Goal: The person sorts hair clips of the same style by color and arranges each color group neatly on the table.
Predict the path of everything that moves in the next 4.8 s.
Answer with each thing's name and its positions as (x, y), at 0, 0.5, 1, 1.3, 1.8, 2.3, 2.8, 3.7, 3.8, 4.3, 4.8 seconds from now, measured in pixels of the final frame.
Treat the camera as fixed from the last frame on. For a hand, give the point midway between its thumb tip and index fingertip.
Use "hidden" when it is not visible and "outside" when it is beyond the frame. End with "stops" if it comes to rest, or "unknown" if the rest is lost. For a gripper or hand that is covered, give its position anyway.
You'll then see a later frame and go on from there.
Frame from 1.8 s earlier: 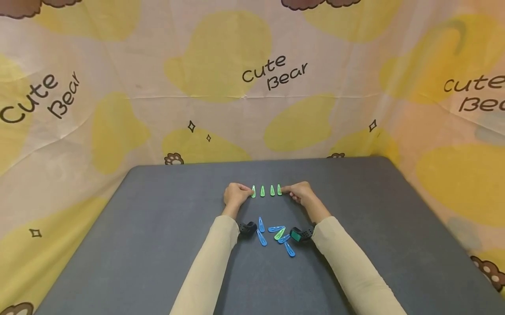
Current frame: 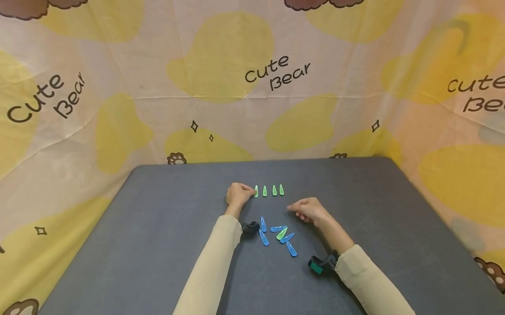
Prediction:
green hair clip: (282, 234) (282, 234) (282, 234) (282, 235) (281, 234) (284, 235) (284, 235) (284, 230) (285, 229) (288, 223) (291, 210)
right hand: (288, 212) (285, 223) (284, 231) (283, 231) (283, 232) (285, 232) (286, 232) (286, 228) (287, 226) (290, 219) (290, 206)

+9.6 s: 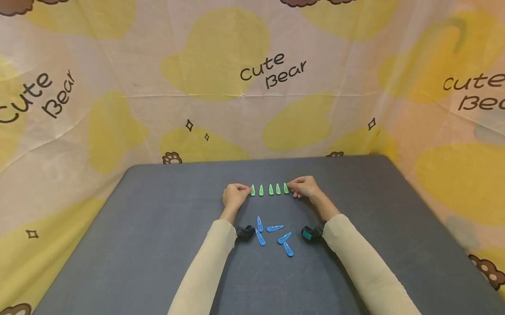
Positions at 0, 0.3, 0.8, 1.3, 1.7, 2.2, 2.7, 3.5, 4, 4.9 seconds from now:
blue hair clip: (260, 224) (260, 224) (260, 224) (260, 224) (260, 224) (260, 224) (259, 224) (259, 224) (254, 222) (252, 209)
left hand: (247, 191) (247, 189) (249, 193) (254, 207) (252, 214) (254, 218) (255, 219) (255, 220) (252, 217) (251, 205)
right hand: (286, 186) (287, 189) (287, 199) (285, 214) (283, 224) (286, 234) (286, 237) (282, 235) stops

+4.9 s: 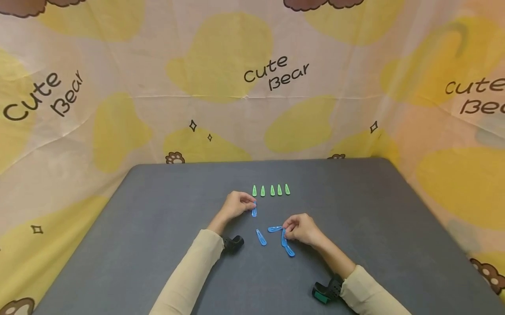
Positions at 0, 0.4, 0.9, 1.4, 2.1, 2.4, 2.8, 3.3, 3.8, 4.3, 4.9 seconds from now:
blue hair clip: (284, 237) (284, 237) (284, 237) (284, 237) (283, 236) (283, 234) (278, 223) (270, 213) (265, 210) stops
right hand: (283, 234) (283, 234) (283, 234) (283, 233) (282, 234) (281, 231) (275, 220) (268, 210) (264, 206) stops

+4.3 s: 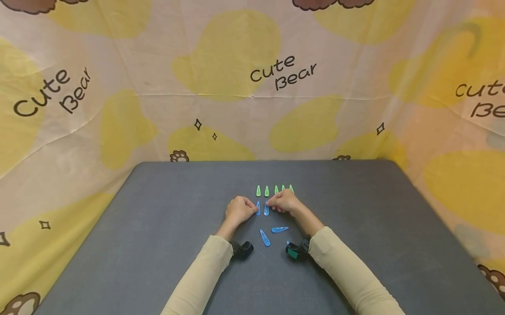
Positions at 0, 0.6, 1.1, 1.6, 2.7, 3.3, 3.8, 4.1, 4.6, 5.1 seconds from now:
right hand: (265, 205) (265, 207) (266, 207) (273, 214) (280, 229) (281, 231) (283, 229) (284, 226) (284, 223) (282, 220)

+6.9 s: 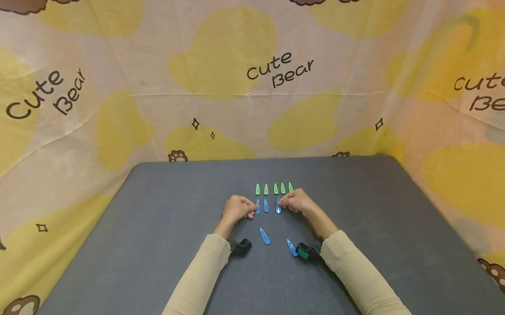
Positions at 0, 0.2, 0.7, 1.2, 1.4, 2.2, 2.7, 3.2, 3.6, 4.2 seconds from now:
right hand: (277, 204) (276, 205) (277, 207) (277, 207) (277, 206) (278, 206) (277, 211) (271, 221) (267, 228) (264, 234)

